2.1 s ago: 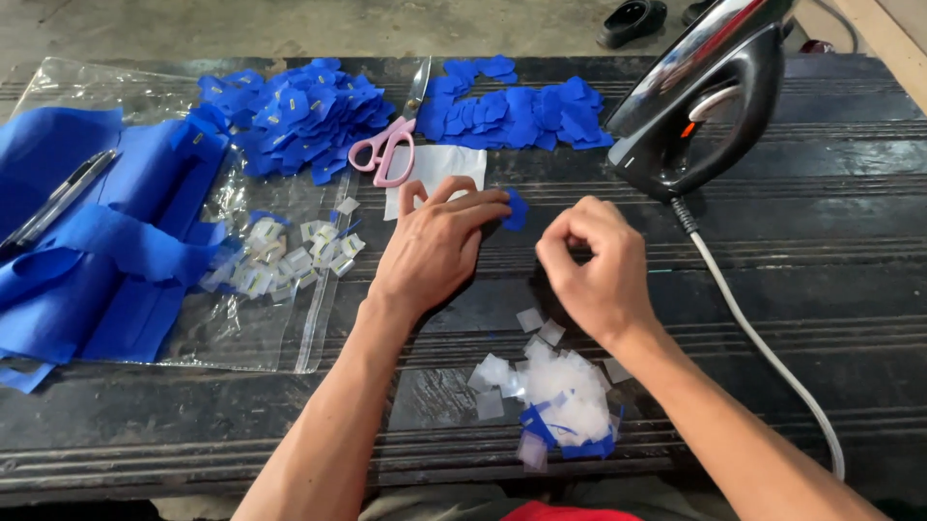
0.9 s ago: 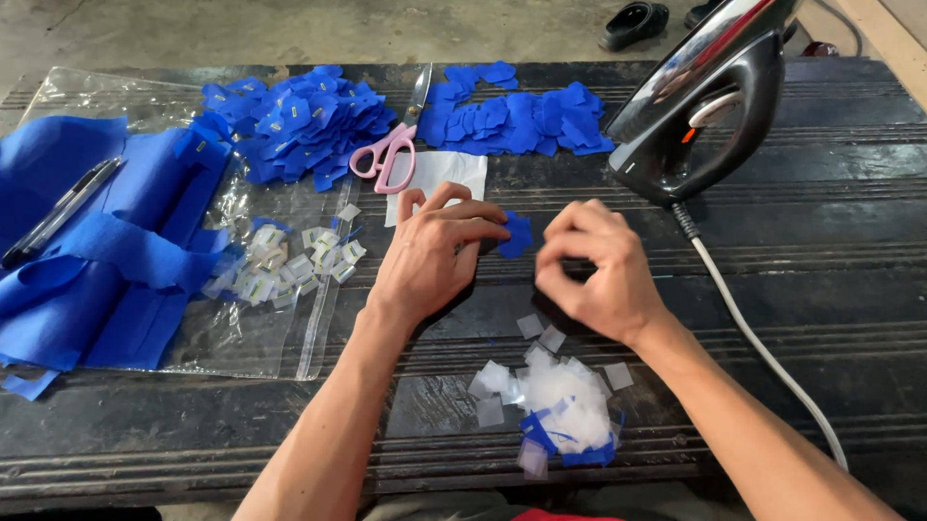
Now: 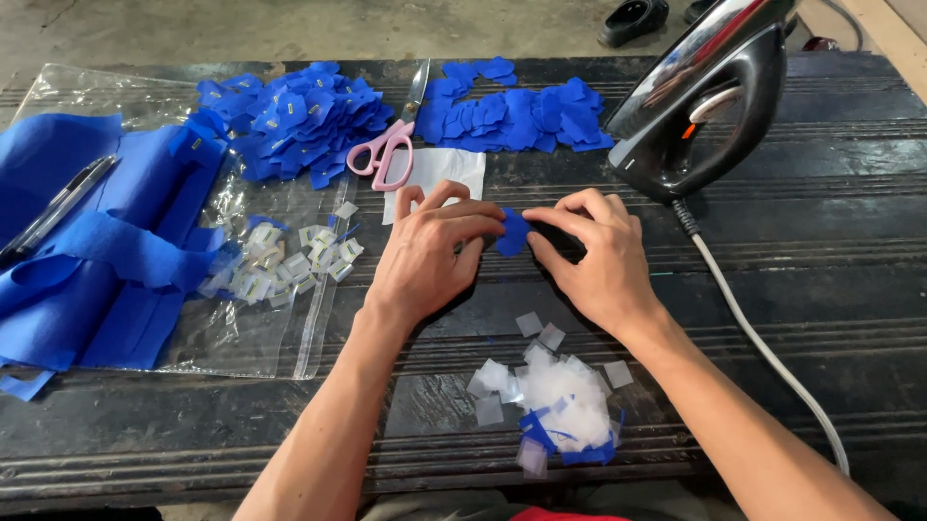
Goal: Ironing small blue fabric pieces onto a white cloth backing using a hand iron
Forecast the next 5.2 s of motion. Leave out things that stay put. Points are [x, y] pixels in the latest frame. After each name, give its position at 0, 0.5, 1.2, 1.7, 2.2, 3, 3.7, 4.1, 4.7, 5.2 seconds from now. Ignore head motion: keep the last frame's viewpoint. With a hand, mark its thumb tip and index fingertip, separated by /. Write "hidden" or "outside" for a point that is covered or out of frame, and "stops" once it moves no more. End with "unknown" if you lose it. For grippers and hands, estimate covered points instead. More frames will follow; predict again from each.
small translucent label square: hidden hidden hidden [359, 213] [528, 205] [528, 218] [531, 223] [537, 219] [519, 221] [510, 227]
left hand: [474, 239]/[500, 238] [461, 217]/[484, 216] [362, 249]/[344, 249] [363, 215]/[352, 208] [525, 216]/[525, 189] [517, 223]/[529, 207] [521, 226]/[532, 212] [505, 214]/[512, 203] [504, 244]/[503, 221] [504, 245]/[501, 218]
right hand: [534, 236]/[528, 217] [539, 228]/[528, 210] [543, 232]/[531, 210] [541, 231]/[531, 214] [522, 234]/[530, 206] [526, 228]/[535, 212] [528, 231]/[536, 223] [532, 229]/[542, 224] [524, 233]/[522, 220] [515, 233]/[514, 220]

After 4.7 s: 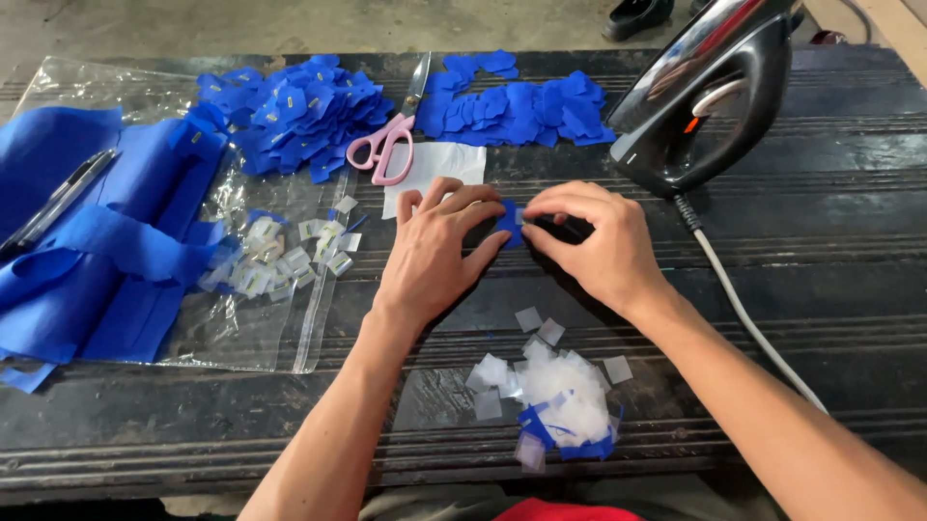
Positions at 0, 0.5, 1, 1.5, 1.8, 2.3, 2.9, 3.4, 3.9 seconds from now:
right hand: [523, 228]/[522, 215] [514, 228]/[513, 214] [512, 230]/[512, 199] [514, 230]/[512, 197] [512, 229]/[512, 197] [510, 232]/[512, 196] [511, 231]/[512, 194] [511, 232]/[513, 196] [515, 227]/[520, 189]

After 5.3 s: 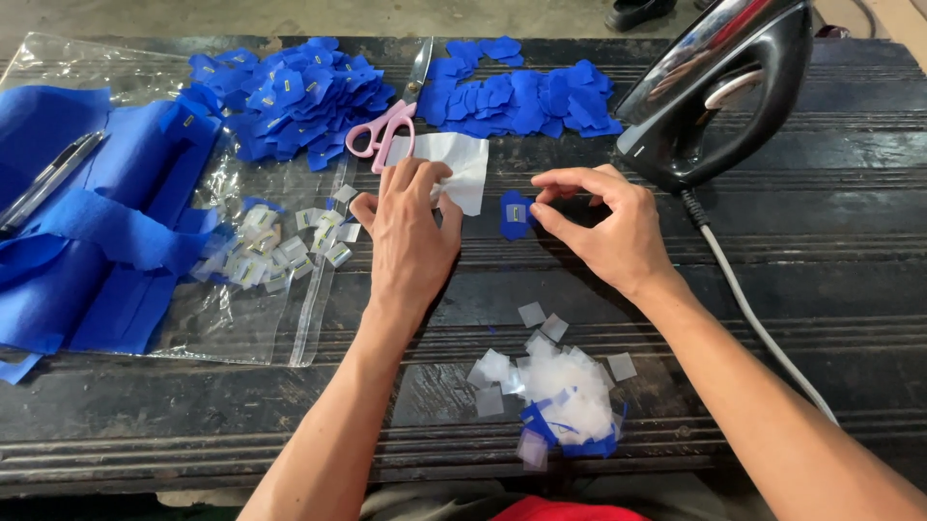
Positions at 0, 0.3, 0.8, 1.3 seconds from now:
white cloth square: [439, 172] [438, 174] [439, 170] [497, 196]
left hand: [441, 206]/[448, 180] [472, 230]/[460, 184] [447, 213]/[454, 188] [540, 239]/[515, 187]
right hand: [535, 209]/[535, 184] [534, 209]/[534, 184] [539, 202]/[536, 182] [553, 186]/[524, 188]

